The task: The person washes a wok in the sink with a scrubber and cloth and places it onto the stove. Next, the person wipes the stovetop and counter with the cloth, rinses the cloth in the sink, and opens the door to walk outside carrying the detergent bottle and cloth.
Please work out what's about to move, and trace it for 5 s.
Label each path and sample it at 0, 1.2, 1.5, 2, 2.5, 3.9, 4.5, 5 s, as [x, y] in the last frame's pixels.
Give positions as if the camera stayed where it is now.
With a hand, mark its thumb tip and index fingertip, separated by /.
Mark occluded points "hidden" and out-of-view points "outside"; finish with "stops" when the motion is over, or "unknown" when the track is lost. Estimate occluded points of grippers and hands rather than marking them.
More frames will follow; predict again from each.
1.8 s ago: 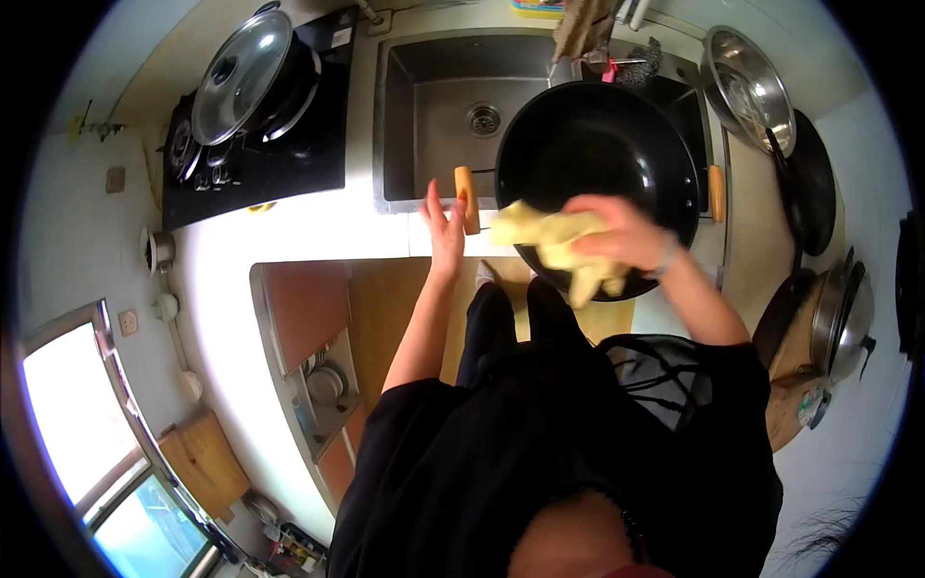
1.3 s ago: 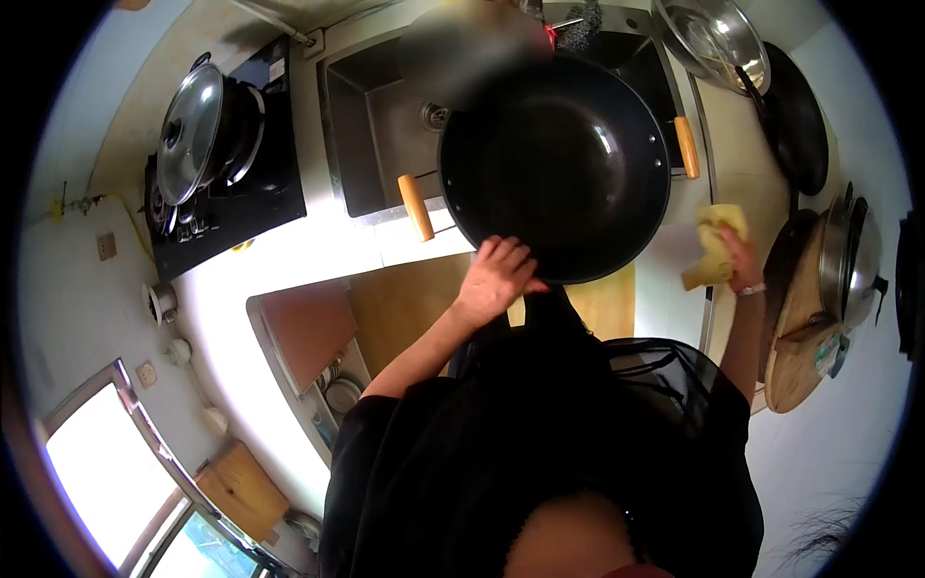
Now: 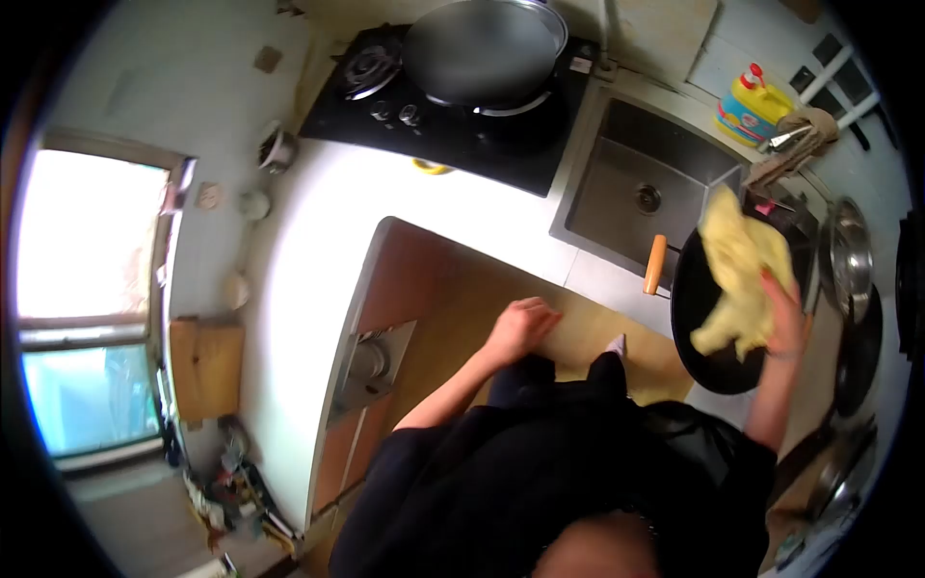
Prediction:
yellow cloth: [741, 270] [518, 183] [545, 122] [416, 160] [346, 110] [296, 92] [352, 53] outside
left hand: [552, 318]/[550, 317] [499, 179]/[513, 176] [466, 183]/[458, 148] [312, 199]/[303, 190] [316, 187]/[304, 182] [317, 187]/[306, 182] unknown
right hand: [764, 275]/[756, 255] [507, 191]/[517, 178] [537, 130]/[560, 105] [422, 169]/[408, 156] [351, 109]/[346, 96] [306, 86]/[293, 85] [352, 49]/[347, 52] outside

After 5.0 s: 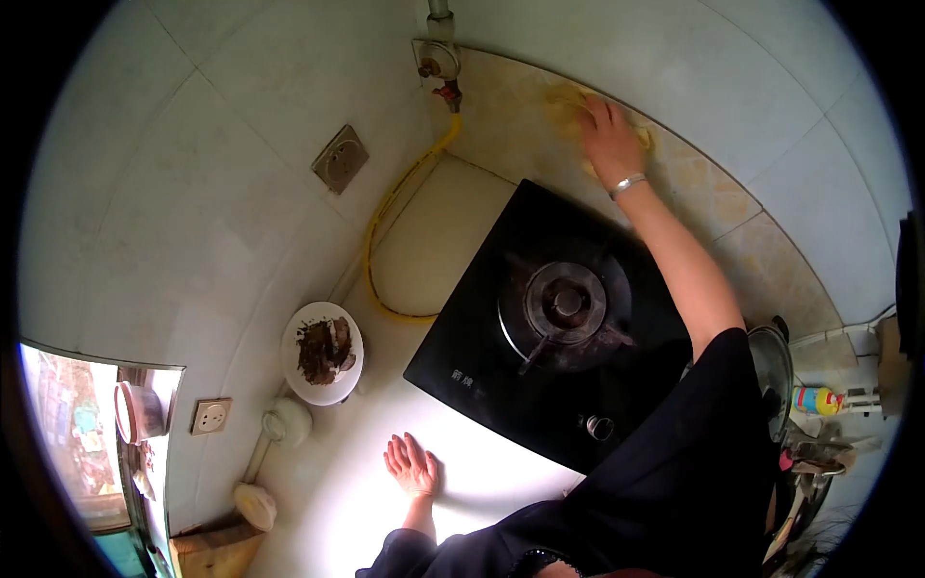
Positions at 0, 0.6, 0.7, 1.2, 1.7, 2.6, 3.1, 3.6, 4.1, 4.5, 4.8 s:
yellow cloth: [585, 118] [581, 210] [526, 220] [526, 223] [631, 248] [624, 383] [680, 289] [650, 358] [629, 417] [588, 470] [656, 484]
right hand: [592, 132]/[588, 115] [599, 203]/[577, 188] [544, 209]/[517, 200] [529, 215]/[537, 218] [630, 232]/[632, 237] [620, 407]/[627, 386] [688, 284]/[692, 274] [639, 366]/[646, 364] [618, 428]/[625, 414] [590, 491]/[596, 473] [665, 497]/[669, 479]

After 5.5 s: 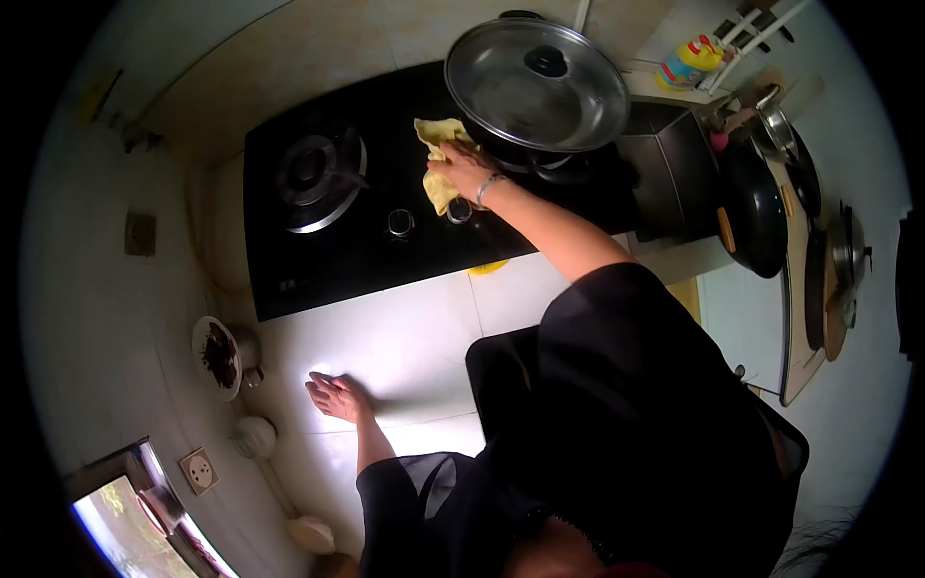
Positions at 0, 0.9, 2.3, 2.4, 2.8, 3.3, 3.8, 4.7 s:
yellow cloth: [441, 159] [616, 145] [504, 23] [498, 32] [557, 48] [607, 138] [548, 241] [488, 268]
left hand: [333, 379]/[311, 375] [447, 358]/[420, 352] [600, 246]/[536, 226] [598, 241]/[535, 225] [597, 242]/[529, 208] [596, 237]/[528, 204] [568, 347]/[539, 337] [542, 466]/[529, 467]
right hand: [435, 173]/[435, 153] [617, 126]/[609, 121] [513, 33]/[504, 40] [504, 39]/[498, 49] [562, 73]/[551, 63] [615, 153]/[607, 133] [566, 265]/[546, 249] [521, 279]/[516, 277]

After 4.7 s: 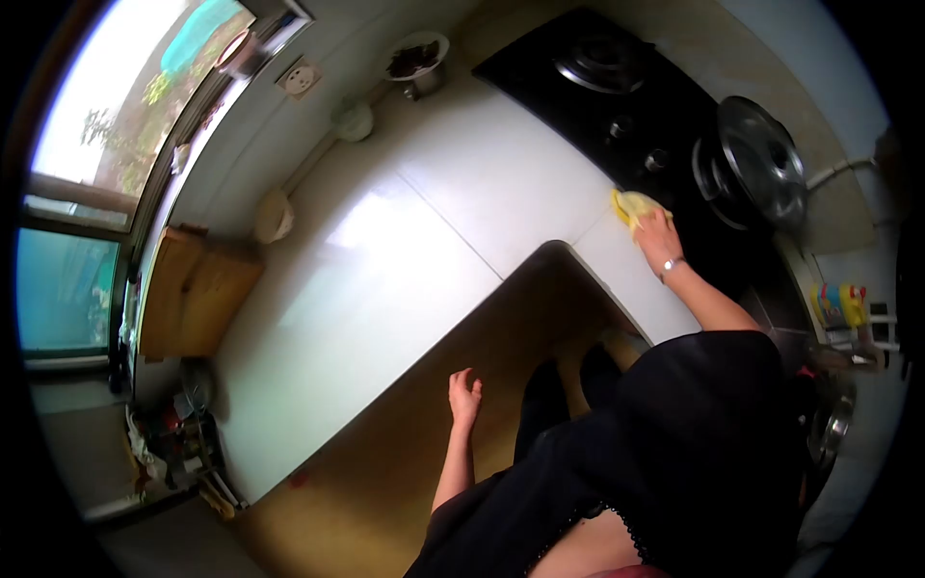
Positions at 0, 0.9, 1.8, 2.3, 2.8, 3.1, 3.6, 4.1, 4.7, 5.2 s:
yellow cloth: [636, 208] [753, 508] [801, 448] [752, 101] [698, 51] [697, 49] [698, 63] [551, 167] [427, 218] [339, 229]
black wok with wooden handles: [785, 431] [785, 431] [811, 372] [642, 42] [602, 20] [598, 20] [609, 29] [603, 19] stops
left hand: [477, 381]/[470, 370] [748, 404]/[744, 390] [773, 440]/[776, 401] [500, 61]/[505, 63] [515, 18]/[513, 18] [511, 16]/[509, 17] outside [434, 266]/[422, 252] [424, 296]/[398, 283] [425, 295]/[396, 284]
right hand: [644, 238]/[642, 235] [768, 507]/[762, 506] [798, 440]/[803, 432] [740, 98]/[738, 97] [683, 50]/[689, 51] [680, 47]/[688, 48] [677, 56]/[688, 58] [562, 170]/[551, 149] [435, 232]/[424, 204] [346, 245]/[335, 225]

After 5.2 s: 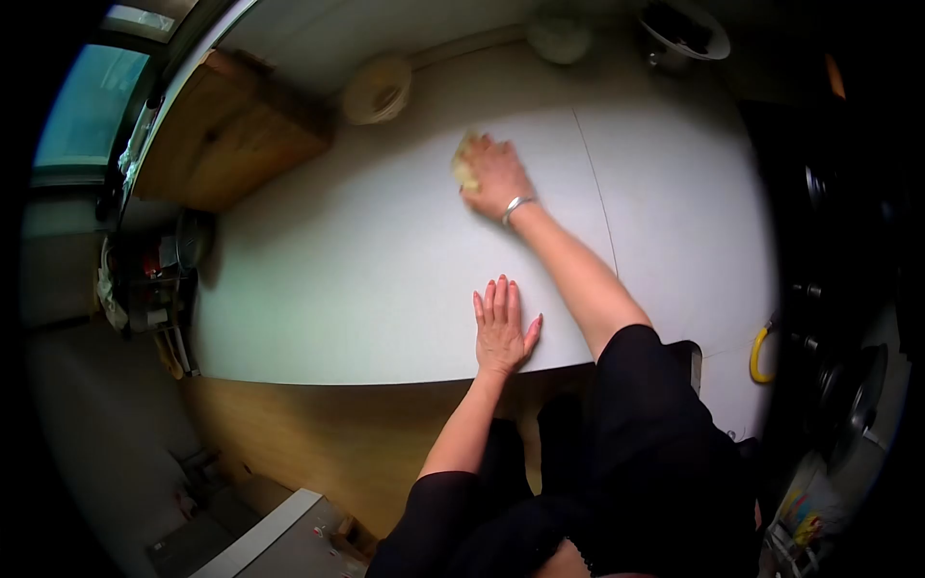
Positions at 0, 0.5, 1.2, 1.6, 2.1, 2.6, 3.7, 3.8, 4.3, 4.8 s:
yellow cloth: [468, 162] [672, 292] [706, 479] [720, 394] [733, 437] [728, 477] [810, 433] [810, 442] [786, 497] [819, 485]
left hand: [537, 318]/[511, 285] [538, 316]/[512, 285] [543, 322]/[514, 291] [544, 322]/[518, 292] [545, 323]/[519, 292] [563, 335]/[543, 309] [705, 415]/[705, 394] [708, 416]/[701, 396] unknown
right hand: [467, 189]/[466, 154] [658, 316]/[675, 281] [700, 476]/[720, 476] [713, 392]/[735, 385] [719, 441]/[745, 433] [706, 485]/[727, 476] [796, 443]/[805, 436] [798, 452]/[807, 444] [776, 498]/[784, 500] [822, 491]/[816, 495]

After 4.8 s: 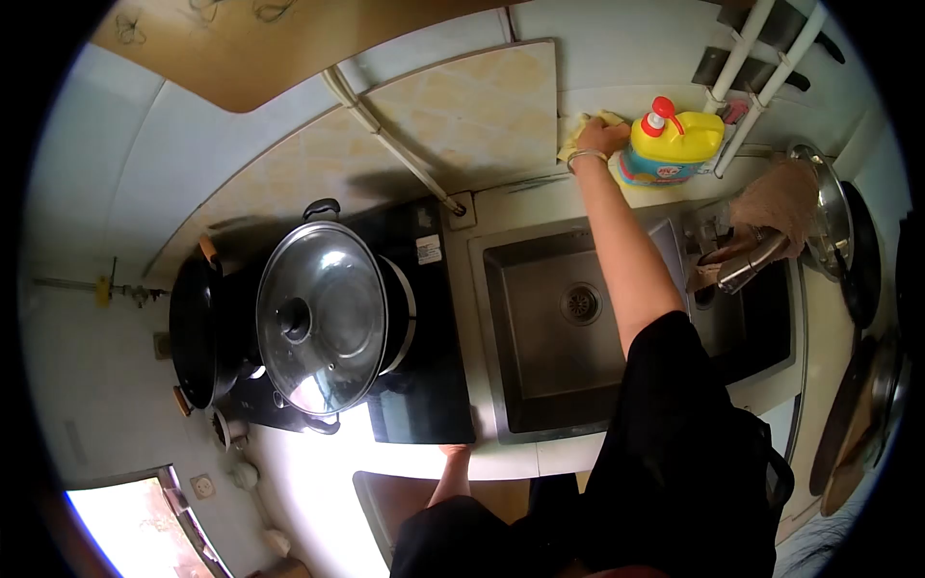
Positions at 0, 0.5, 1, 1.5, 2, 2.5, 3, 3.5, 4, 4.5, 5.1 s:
yellow cloth: [588, 134] [584, 90] [510, 181] [491, 155] [595, 208] [665, 208] [685, 325] [775, 331] [745, 152] [725, 185] [667, 186]
yellow detergent bottle: [671, 147] [671, 147] [671, 147] [671, 147] [671, 147] [671, 147] [671, 147] [671, 147] [671, 147] [661, 149] [615, 157]
right hand: [598, 117]/[614, 122] [585, 79]/[606, 69] [510, 187]/[497, 176] [502, 170]/[500, 139] [616, 222]/[610, 214] [676, 222]/[678, 213] [685, 357]/[698, 337] [784, 322]/[791, 307] [751, 171]/[752, 158] [733, 201]/[726, 186] [680, 207]/[668, 209]

